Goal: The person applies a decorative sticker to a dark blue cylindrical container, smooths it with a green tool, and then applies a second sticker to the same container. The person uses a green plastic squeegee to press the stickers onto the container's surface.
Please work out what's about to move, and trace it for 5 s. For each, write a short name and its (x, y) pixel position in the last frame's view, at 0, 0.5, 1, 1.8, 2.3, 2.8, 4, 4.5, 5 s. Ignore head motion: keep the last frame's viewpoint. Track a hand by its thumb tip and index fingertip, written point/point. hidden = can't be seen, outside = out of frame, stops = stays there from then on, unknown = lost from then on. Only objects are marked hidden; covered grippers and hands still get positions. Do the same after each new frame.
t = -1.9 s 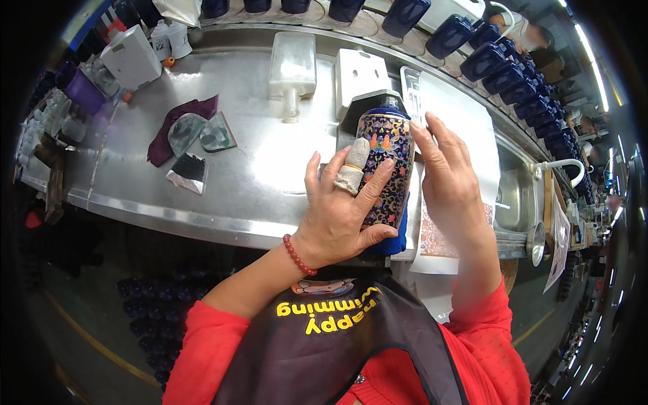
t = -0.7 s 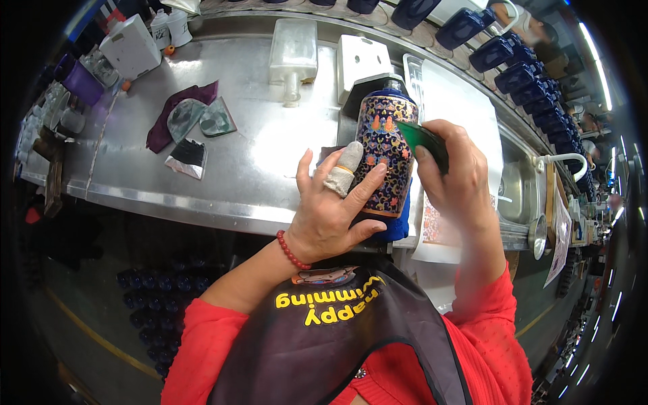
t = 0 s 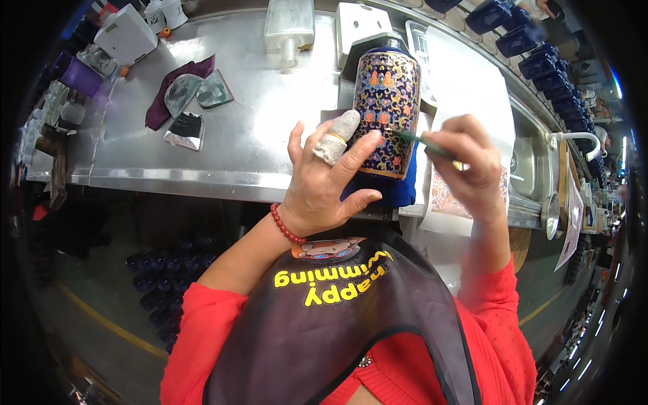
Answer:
green plastic squeegee: (427, 145) (441, 160) hidden hidden hidden hidden hidden (408, 169) (417, 180)
left hand: (380, 195)/(376, 138) (357, 188)/(380, 167) (355, 187)/(369, 161) (347, 194)/(359, 162) (348, 194)/(360, 164) (368, 191)/(388, 149) (367, 201)/(370, 151) (364, 204)/(374, 154) (369, 183)/(394, 139)
right hand: (430, 153)/(427, 135) (434, 166)/(439, 151) (415, 189)/(389, 165) (414, 191)/(387, 171) (408, 193)/(380, 172) (437, 158)/(421, 126) (403, 181)/(388, 161) (407, 164)/(415, 135) (423, 169)/(424, 157)

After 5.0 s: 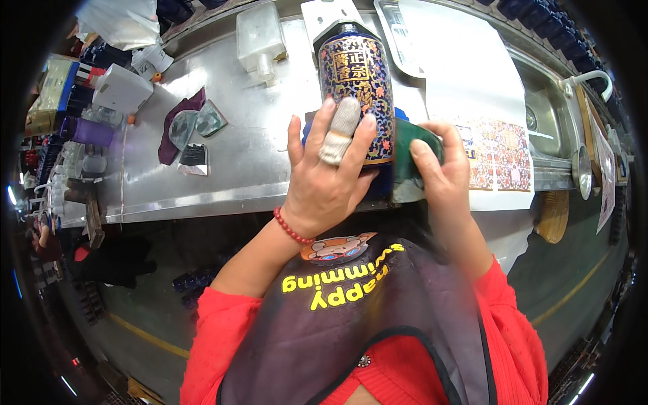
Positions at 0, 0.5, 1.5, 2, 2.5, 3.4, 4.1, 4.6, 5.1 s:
green plastic squeegee: (413, 160) (409, 161) (408, 159) (407, 161) (406, 163) (407, 160) (400, 59) (363, 64) (386, 41)
left hand: (365, 173)/(370, 124) (353, 171)/(356, 130) (366, 183)/(369, 144) (378, 183)/(364, 109) (384, 196)/(361, 124) (377, 210)/(370, 160) (372, 198)/(372, 154) (330, 90)/(308, 47) (364, 177)/(319, 110)
right hand: (415, 147)/(416, 134) (407, 144)/(408, 132) (406, 142)/(406, 132) (405, 145)/(405, 134) (405, 144)/(402, 136) (405, 144)/(404, 132) (395, 70)/(397, 52) (378, 78)/(373, 64) (378, 53)/(376, 39)

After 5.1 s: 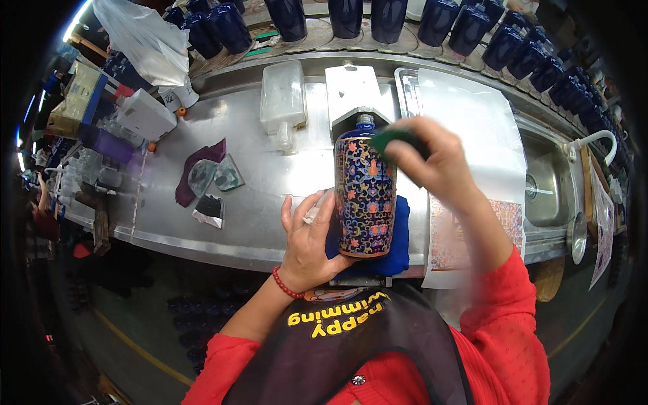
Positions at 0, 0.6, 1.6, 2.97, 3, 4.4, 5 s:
green plastic squeegee: (398, 142) hidden hidden (407, 158) (398, 161) (370, 231) (374, 207)
left hand: (363, 256)/(330, 193) (372, 209)/(358, 148) (380, 201)/(370, 143) (369, 239)/(338, 158) (369, 253)/(333, 167) (356, 248)/(336, 205) (350, 247)/(328, 201)
right hand: (389, 154)/(390, 138) (411, 177)/(386, 143) (407, 179)/(387, 142) (406, 168)/(399, 148) (401, 167)/(397, 153) (381, 210)/(367, 200) (377, 199)/(366, 183)

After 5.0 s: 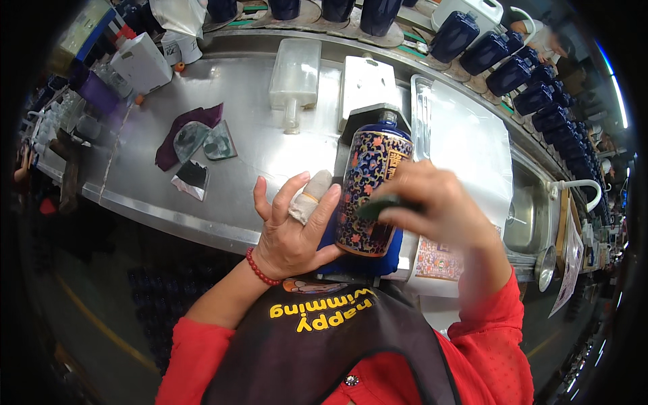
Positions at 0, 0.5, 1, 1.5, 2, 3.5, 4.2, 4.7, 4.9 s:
green plastic squeegee: (385, 207) (401, 149) (428, 201) (391, 277) (382, 214) (395, 218) (437, 164) (395, 253) (413, 199)
left hand: (343, 242)/(332, 190) (345, 246)/(341, 193) (353, 246)/(340, 189) (357, 249)/(334, 183) (354, 249)/(335, 185) (361, 247)/(343, 178) (363, 253)/(345, 178) (363, 249)/(342, 174) (361, 250)/(339, 176)
right hand: (388, 199)/(383, 181) (404, 155)/(403, 139) (411, 226)/(409, 210) (399, 268)/(393, 261) (397, 225)/(394, 216) (391, 229)/(393, 207) (429, 174)/(435, 168) (391, 262)/(389, 245) (412, 201)/(415, 189)

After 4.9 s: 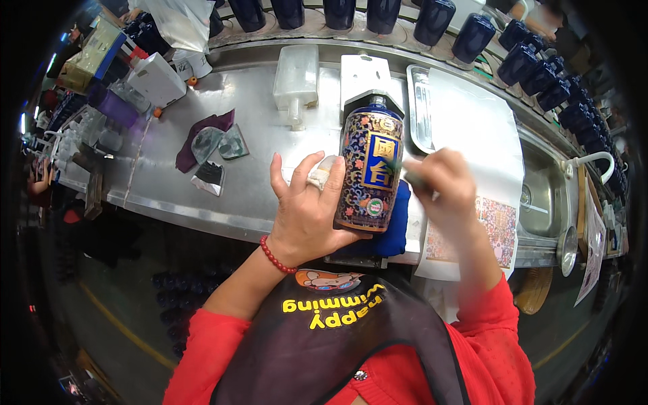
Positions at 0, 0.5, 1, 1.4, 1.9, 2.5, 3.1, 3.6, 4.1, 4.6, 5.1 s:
green plastic squeegee: (407, 174) (402, 125) (363, 206) (401, 230) (392, 247) (423, 132) (418, 170) (419, 169) (431, 161) (422, 151) hidden
left hand: (366, 232)/(336, 160) (371, 234)/(339, 160) (369, 235)/(338, 160) (370, 235)/(340, 158) (368, 236)/(340, 162) (348, 216)/(324, 136) (370, 144)/(356, 113) (412, 212)/(386, 135) (370, 244)/(340, 156) (371, 237)/(350, 153) (382, 185)/(365, 124)
right hand: (408, 177)/(406, 163) (402, 145)/(403, 131) (366, 216)/(357, 198) (398, 241)/(393, 223) (396, 259)/(395, 243) (410, 153)/(412, 136) (418, 160)/(416, 156) (416, 160)/(416, 157) (429, 149)/(427, 144) (418, 164)/(421, 128) (383, 175)/(391, 134)

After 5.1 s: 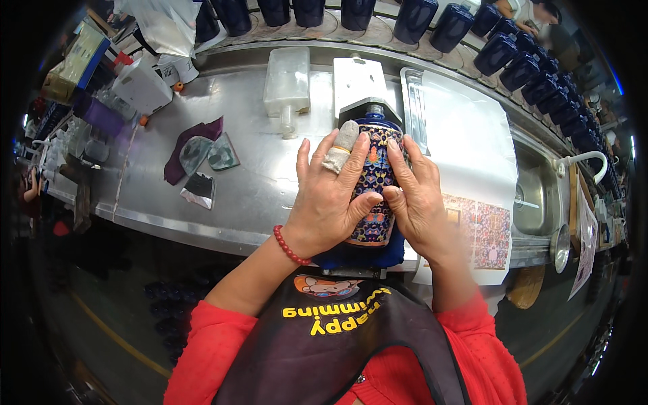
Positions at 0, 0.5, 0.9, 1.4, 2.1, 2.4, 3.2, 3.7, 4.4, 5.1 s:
green plastic squeegee: hidden hidden hidden hidden hidden (407, 171) (372, 238) (422, 151) (414, 210) (424, 205)
left hand: (383, 200)/(365, 136) (382, 189)/(371, 132) (389, 197)/(372, 131) (387, 214)/(369, 142) (386, 227)/(370, 157) (387, 229)/(373, 157) (365, 258)/(341, 184) (359, 238)/(333, 169) (366, 256)/(332, 177) (362, 241)/(332, 177)
right hand: (383, 188)/(391, 145) (387, 184)/(394, 142) (385, 185)/(391, 143) (385, 194)/(388, 152) (385, 201)/(388, 160) (385, 199)/(389, 160) (375, 237)/(368, 223) (412, 157)/(418, 137) (411, 210)/(414, 206) (404, 214)/(413, 195)

